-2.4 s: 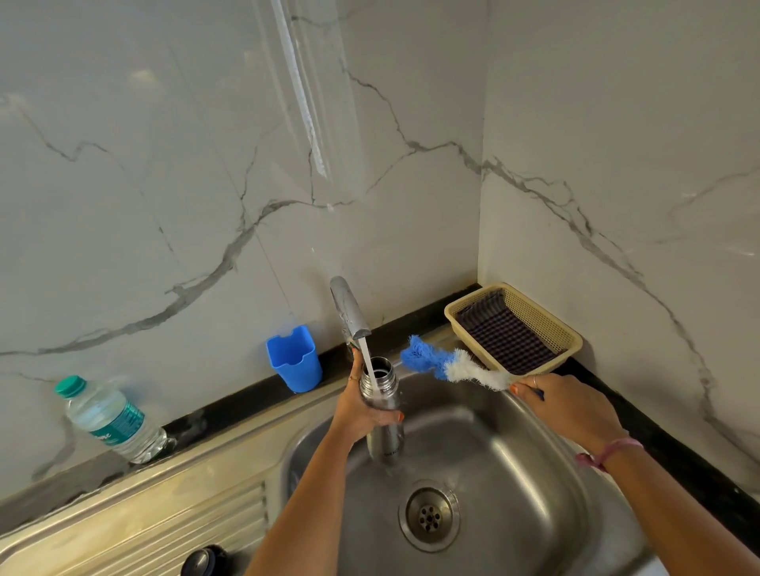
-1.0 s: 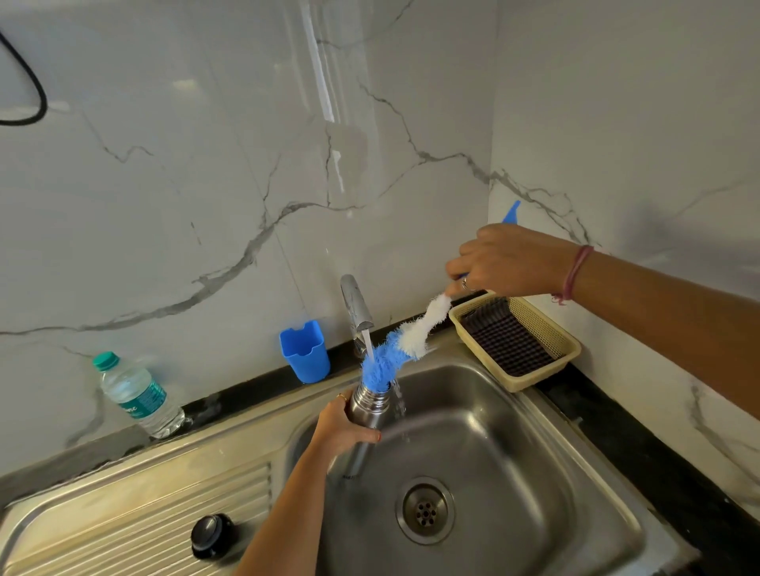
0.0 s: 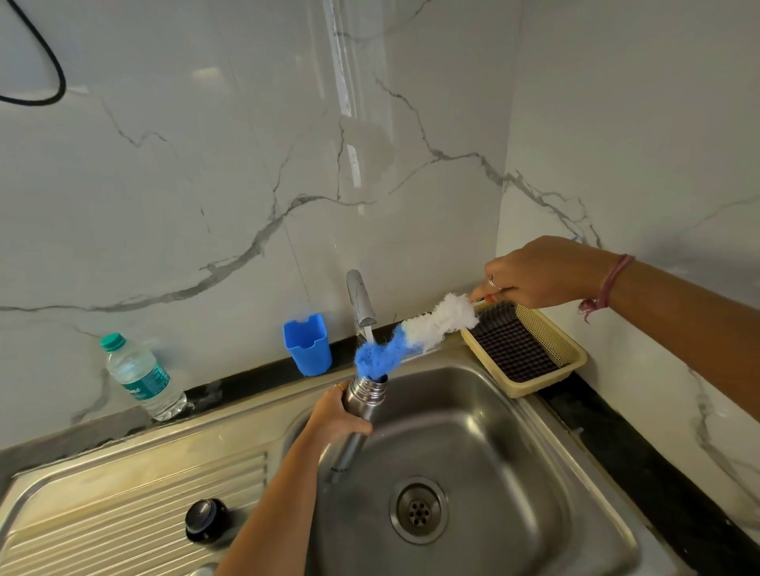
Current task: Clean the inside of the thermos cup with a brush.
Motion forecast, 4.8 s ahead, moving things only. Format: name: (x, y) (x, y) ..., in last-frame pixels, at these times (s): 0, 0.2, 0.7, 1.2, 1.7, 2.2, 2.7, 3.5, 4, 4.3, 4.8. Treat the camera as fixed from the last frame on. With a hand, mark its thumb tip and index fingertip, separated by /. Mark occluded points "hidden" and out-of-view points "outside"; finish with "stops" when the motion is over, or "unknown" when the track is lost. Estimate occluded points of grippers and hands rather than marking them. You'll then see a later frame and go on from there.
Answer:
stainless steel thermos: (354, 424) (357, 421) (358, 422) (361, 417) (367, 418) (362, 416) (368, 417) (361, 418) (365, 428) (368, 417) (369, 418)
blue and white bottle brush: (463, 308) (469, 313) (452, 319) (453, 327) (447, 327) (425, 343) (421, 353) (408, 356) (402, 356) (409, 357) (394, 365)
left hand: (370, 436)/(361, 397) (372, 433)/(362, 389) (379, 436)/(369, 386) (379, 439)/(369, 390) (384, 443)/(371, 397) (381, 435)/(367, 388) (392, 438)/(371, 389) (386, 438)/(364, 390) (385, 446)/(371, 402) (392, 435)/(372, 389) (392, 433)/(371, 387)
right hand: (489, 289)/(473, 296) (485, 303)/(472, 308) (471, 295)/(467, 306) (473, 317)/(479, 327) (451, 323)/(454, 332) (449, 323)/(429, 331) (430, 347)/(442, 352) (413, 348)/(432, 357) (411, 338)/(423, 335) (415, 353)/(432, 359) (397, 358)/(412, 349)

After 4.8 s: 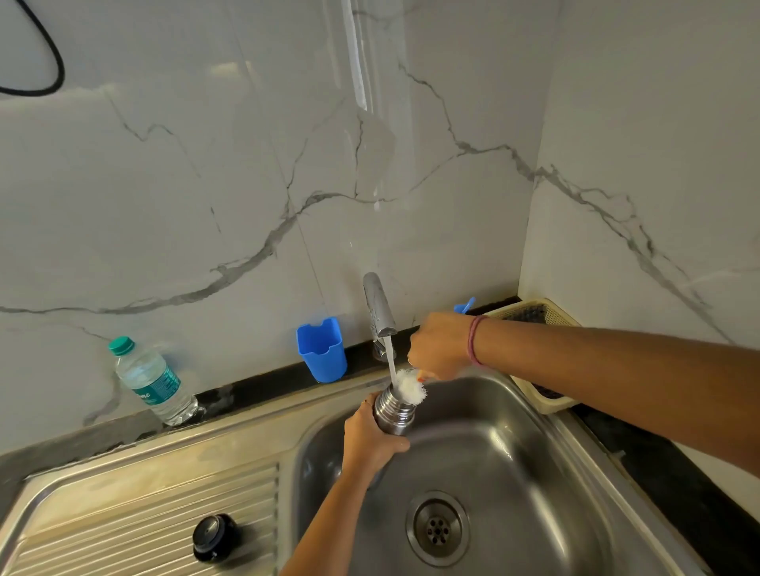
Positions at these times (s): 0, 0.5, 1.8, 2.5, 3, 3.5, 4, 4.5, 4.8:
stainless steel thermos: (386, 431) (382, 431) (383, 429) (386, 430) (384, 427) (382, 427) (384, 438) (397, 461) (394, 470)
blue and white bottle brush: (414, 378) (415, 388) (407, 389) (414, 389) (411, 387) (409, 387) (408, 394) (425, 402) (423, 408)
left hand: (411, 449)/(388, 398) (405, 456)/(387, 404) (405, 451)/(390, 396) (406, 454)/(394, 400) (404, 449)/(390, 394) (402, 449)/(388, 395) (404, 460)/(392, 409) (422, 472)/(408, 423) (419, 484)/(407, 424)
right hand: (418, 371)/(435, 360) (439, 359)/(450, 362) (418, 361)/(439, 368) (412, 293)/(412, 320) (396, 351)/(379, 331) (395, 349)/(390, 333) (437, 356)/(420, 343) (385, 450)/(407, 404) (380, 450)/(405, 415)

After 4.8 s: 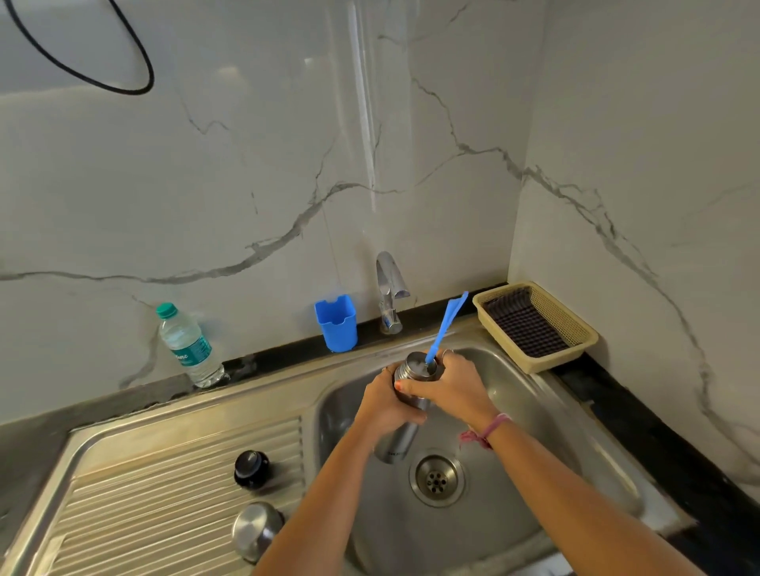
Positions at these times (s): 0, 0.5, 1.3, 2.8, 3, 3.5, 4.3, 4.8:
stainless steel thermos: (406, 407) (399, 400) (385, 389) (395, 419) stops
blue and white bottle brush: (430, 357) (426, 338) (432, 338) (467, 421) (468, 425) (458, 415) (463, 407) (466, 413)
left hand: (427, 419)/(415, 375) (363, 437)/(362, 457) (355, 387)/(360, 425) (373, 395)/(334, 431) (370, 388)/(335, 421) (375, 396)/(347, 434) (380, 399)/(357, 433) (379, 396)/(352, 426)
right hand: (397, 386)/(415, 363) (391, 363)/(415, 351) (409, 367)/(418, 345) (491, 419)/(481, 411) (497, 423)/(501, 446) (480, 406)/(467, 395) (504, 410)/(486, 391) (495, 416)/(511, 428)

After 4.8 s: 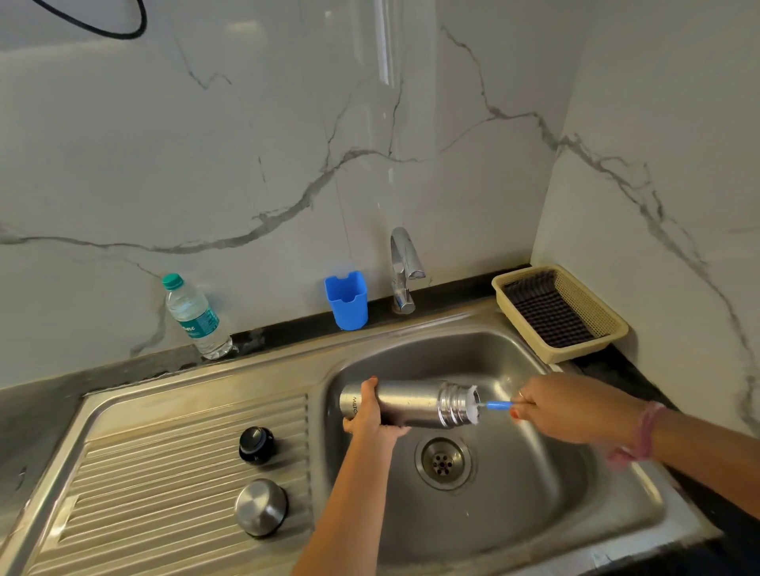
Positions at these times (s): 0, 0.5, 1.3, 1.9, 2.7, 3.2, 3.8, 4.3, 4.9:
stainless steel thermos: (407, 403) (407, 410) (410, 410) (408, 408) (406, 416) (399, 412) (405, 416) (397, 412) (397, 414)
blue and white bottle brush: (480, 405) (477, 418) (475, 425) (477, 428) (472, 430) (466, 429) (466, 429) (465, 412) (467, 414)
left hand: (388, 379)/(359, 406) (386, 385)/(357, 413) (390, 374)/(389, 394) (395, 381)/(394, 403) (397, 386)/(403, 404) (389, 380)/(399, 397) (404, 391)/(416, 407) (397, 391)/(409, 407) (396, 392)/(408, 408)
right hand: (510, 410)/(527, 424) (501, 415)/(503, 437) (517, 422)/(481, 398) (560, 494)/(521, 449) (518, 483)/(505, 453) (536, 479)/(513, 435) (502, 442)/(487, 420) (506, 407)/(498, 399) (499, 413)/(510, 418)

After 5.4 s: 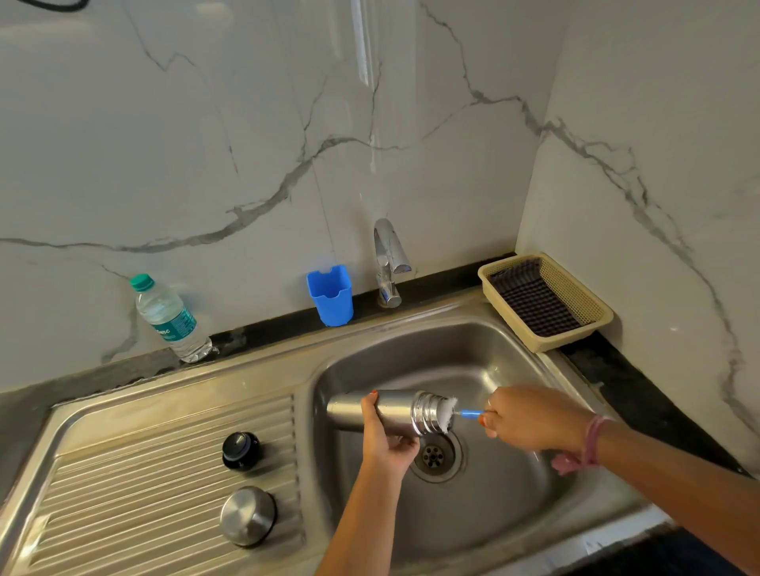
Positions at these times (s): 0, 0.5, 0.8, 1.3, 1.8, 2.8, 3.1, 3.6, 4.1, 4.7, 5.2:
stainless steel thermos: (388, 412) (391, 410) (388, 417) (383, 413) (395, 416) (389, 404) (390, 406) (391, 407) (385, 407) (386, 402) (381, 389)
blue and white bottle brush: (454, 412) (453, 410) (449, 414) (455, 414) (465, 419) (459, 414) (458, 428) (463, 427) (474, 433) (484, 421) (486, 407)
left hand: (385, 389)/(400, 405) (386, 388)/(401, 405) (385, 393)/(399, 411) (380, 390)/(395, 400) (391, 392)/(407, 406) (387, 380)/(397, 399) (389, 381)/(400, 399) (391, 384)/(399, 403) (388, 385)/(394, 402) (389, 380)/(398, 396) (384, 365)/(386, 381)
right hand: (478, 411)/(492, 423) (522, 440)/(494, 409) (468, 408)/(462, 397) (478, 414)/(491, 443) (485, 418)/(497, 426) (490, 423)/(498, 418) (484, 424)/(495, 448) (497, 431)/(495, 435) (521, 432)/(526, 453) (534, 419)/(540, 447) (585, 456)/(559, 421)

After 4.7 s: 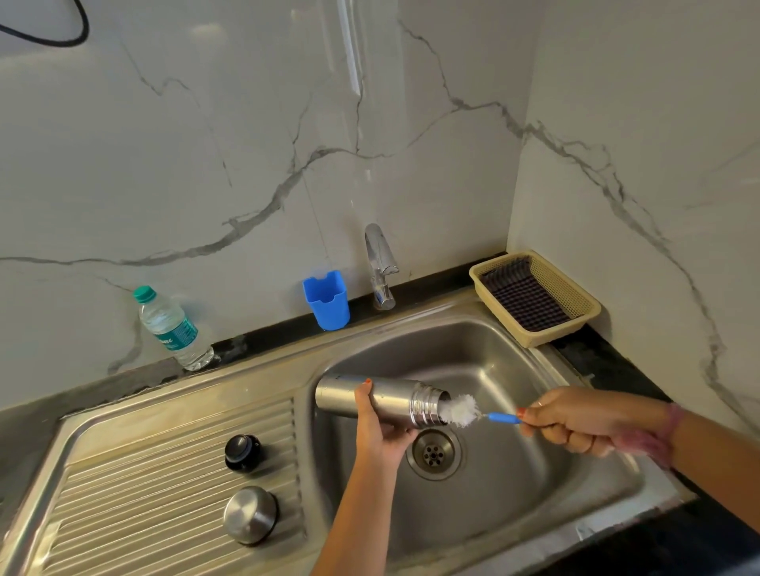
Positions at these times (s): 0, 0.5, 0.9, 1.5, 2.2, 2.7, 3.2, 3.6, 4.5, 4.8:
stainless steel thermos: (381, 400) (377, 389) (374, 386) (357, 384) (340, 374) (338, 366) (335, 358) (311, 362) stops
blue and white bottle brush: (474, 413) (476, 401) (479, 407) (482, 406) (492, 387) (487, 379) (488, 372) (538, 344) (533, 359) (532, 376)
left hand: (383, 379)/(394, 395) (377, 365)/(382, 381) (376, 364)/(373, 380) (361, 363)/(360, 378) (342, 350)/(341, 370) (338, 344)/(338, 363) (333, 332)/(333, 355) (309, 337)/(313, 353) (320, 348)/(315, 368) (320, 343)/(317, 365)
right hand: (520, 410)/(528, 436) (572, 443)/(546, 411) (525, 406)/(527, 435) (536, 422)/(522, 410) (546, 390)/(543, 398) (546, 383)/(531, 376) (548, 378)/(533, 367) (609, 348)/(596, 351) (584, 377)/(583, 389) (581, 399)/(586, 415)

